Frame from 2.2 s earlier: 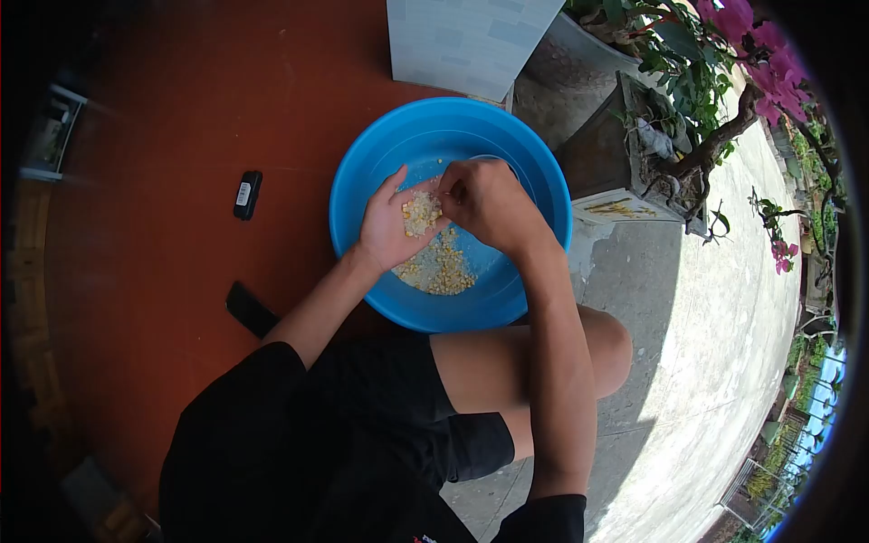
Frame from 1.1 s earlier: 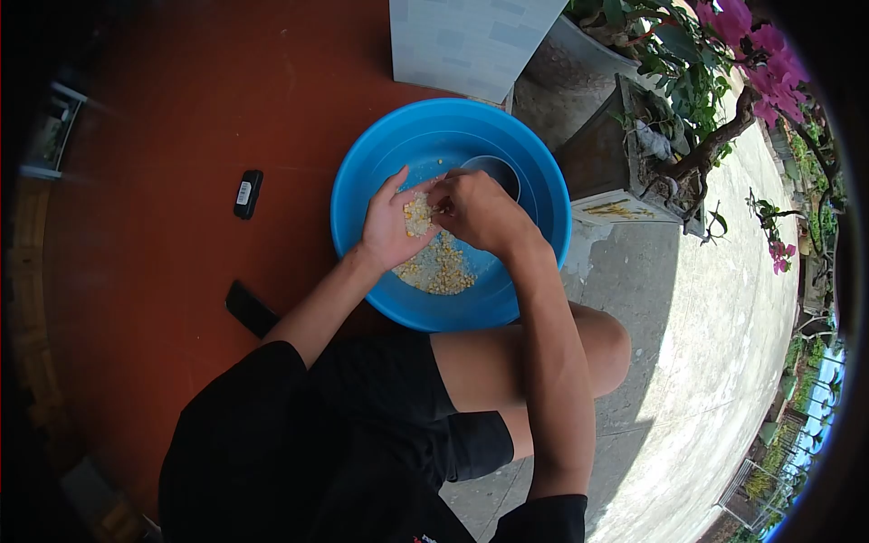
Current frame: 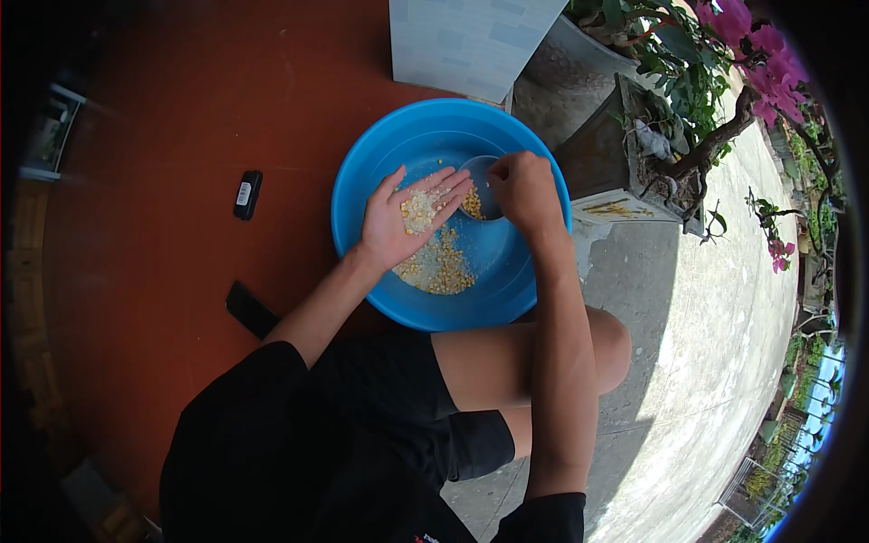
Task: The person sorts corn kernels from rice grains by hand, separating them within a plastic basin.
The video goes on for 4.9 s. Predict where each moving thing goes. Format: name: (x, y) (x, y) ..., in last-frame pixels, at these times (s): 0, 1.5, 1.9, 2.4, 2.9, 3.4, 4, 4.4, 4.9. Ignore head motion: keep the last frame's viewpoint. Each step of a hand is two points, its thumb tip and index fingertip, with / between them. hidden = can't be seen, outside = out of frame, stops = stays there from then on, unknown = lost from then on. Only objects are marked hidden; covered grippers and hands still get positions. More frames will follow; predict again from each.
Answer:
right hand: (496, 177)/(495, 171) (448, 202)/(451, 195) (491, 173)/(493, 170) (435, 215)/(431, 209) (441, 213)/(442, 213) (489, 178)/(486, 170) (431, 219)/(428, 210) (428, 221)/(427, 213) (479, 179)/(482, 182)

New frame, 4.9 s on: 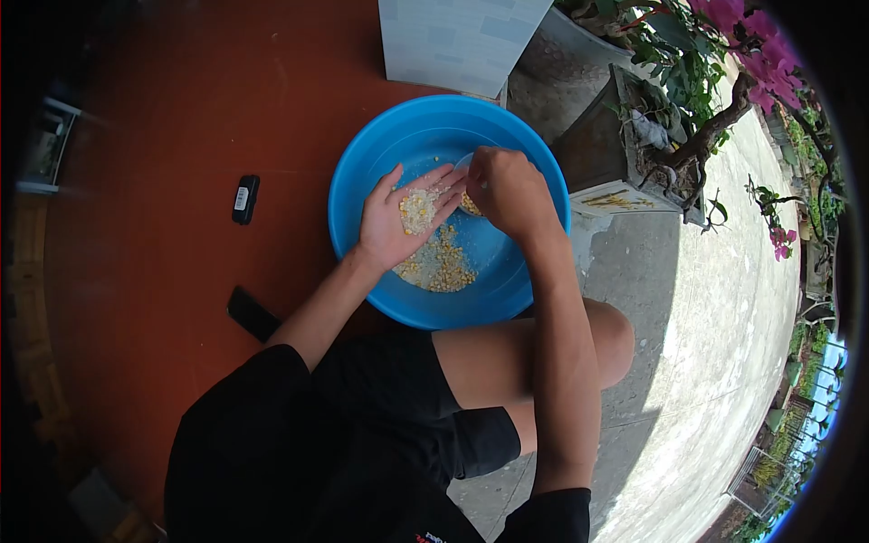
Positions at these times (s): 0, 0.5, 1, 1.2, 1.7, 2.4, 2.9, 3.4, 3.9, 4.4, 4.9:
handful of mixed rice and corn kernels: (417, 210) (416, 210) (409, 213) (413, 213) (408, 234) (419, 267) (421, 261) (428, 258) (420, 253) (415, 258) (414, 258)
left hand: (400, 163)/(450, 166) (400, 164)/(450, 167) (400, 164)/(450, 166) (404, 174)/(438, 176) (416, 199)/(428, 208) (413, 223)/(448, 225) (404, 214)/(452, 223) (409, 212)/(459, 221) (398, 213)/(446, 219) (393, 210)/(441, 215) (392, 211)/(436, 214)
right hand: (477, 174)/(480, 177) (443, 219)/(444, 214) (419, 220)/(425, 216) (459, 184)/(468, 180) (480, 192)/(486, 185) (447, 263)/(436, 250) (449, 248)/(439, 229) (464, 213)/(467, 202) (463, 245)/(453, 232) (450, 248)/(444, 232) (447, 243)/(434, 230)

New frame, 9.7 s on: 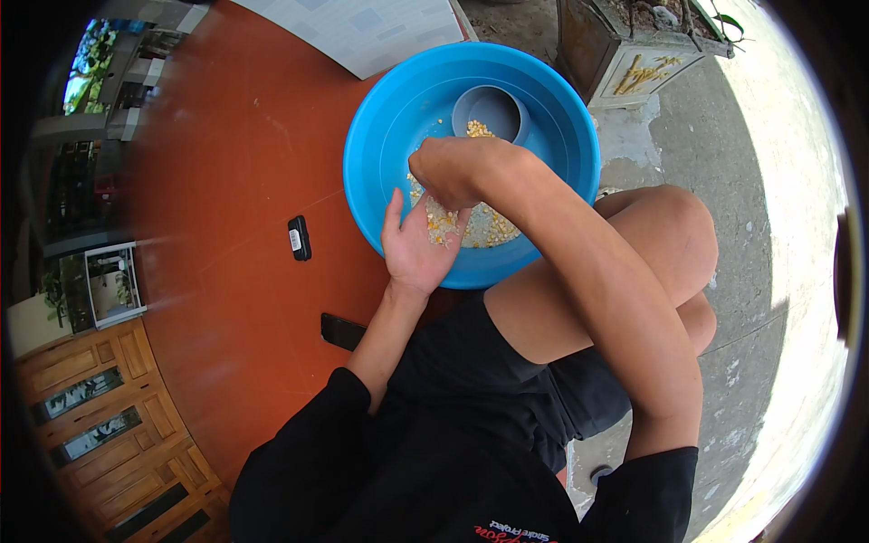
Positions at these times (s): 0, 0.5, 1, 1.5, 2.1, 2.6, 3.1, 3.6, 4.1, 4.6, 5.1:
handful of mixed rice and corn kernels: (441, 223) (443, 215) (444, 214) (409, 189) (381, 202) (385, 199) (433, 209) (450, 220) (462, 221) (447, 218) (424, 222)
left hand: (393, 190)/(445, 168) (397, 187)/(453, 167) (398, 184)/(452, 163) (362, 167)/(412, 134) (314, 196)/(358, 133) (306, 203)/(345, 127) (329, 221)/(374, 126) (350, 216)/(369, 135) (388, 192)/(400, 152) (382, 186)/(430, 145) (377, 189)/(419, 146)
right hand: (455, 197)/(448, 191) (467, 176)/(457, 166) (483, 108)/(484, 105) (431, 86)/(424, 83) (468, 166)/(420, 145) (475, 171)/(423, 144) (498, 181)/(446, 154) (497, 183)/(445, 156) (511, 189)/(462, 162) (504, 183)/(424, 170) (423, 181)/(393, 137)

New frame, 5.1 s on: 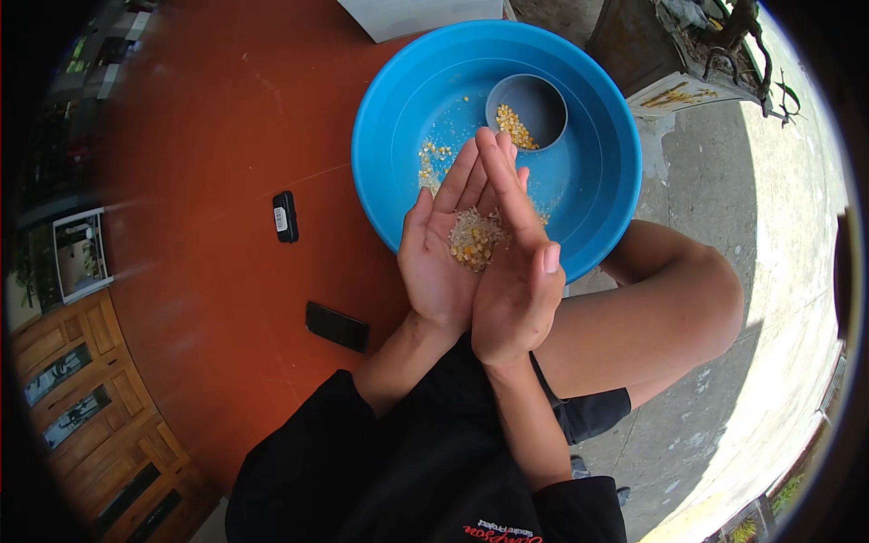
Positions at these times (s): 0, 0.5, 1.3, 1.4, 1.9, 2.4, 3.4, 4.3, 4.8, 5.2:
handful of mixed rice and corn kernels: (474, 239) (457, 234) (468, 228) (470, 227) (484, 233) (492, 240) (511, 244) (530, 248) (536, 256) (526, 260)
left hand: (421, 191)/(475, 143) (403, 180)/(456, 127) unknown
right hand: (565, 243)/(481, 141) (487, 221)/(566, 139) (597, 219)/(553, 149) (604, 215)/(549, 148) (587, 215)/(545, 152) (589, 215)/(538, 154) (585, 213)/(530, 153) (594, 214)/(558, 217) (602, 213)/(558, 237) (595, 214)/(558, 248)

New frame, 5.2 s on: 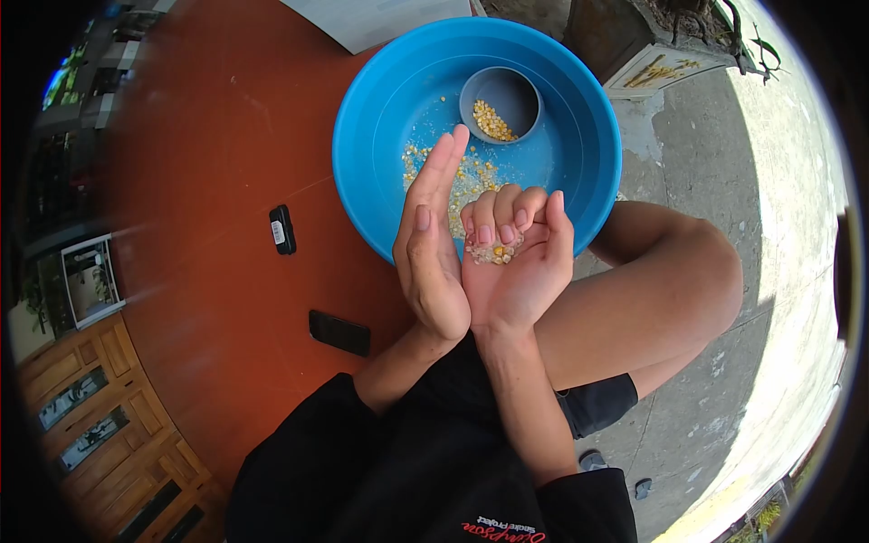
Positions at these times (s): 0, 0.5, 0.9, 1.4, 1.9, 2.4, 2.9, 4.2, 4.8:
left hand: (418, 215)/(441, 135) (483, 230)/(455, 150) (453, 265)/(464, 224) (480, 273)/(491, 242) (490, 264)/(501, 227) (486, 279)/(499, 237) (475, 262)/(490, 221) (472, 229)/(480, 211) (471, 233)/(481, 214)
right hand: (564, 194)/(524, 232) (537, 206)/(502, 190) (564, 206)/(521, 186) (573, 207)/(535, 186) (568, 206)/(519, 186) (570, 204)/(527, 184) (572, 204)/(528, 184) (584, 206)/(529, 165) (583, 202)/(520, 157)

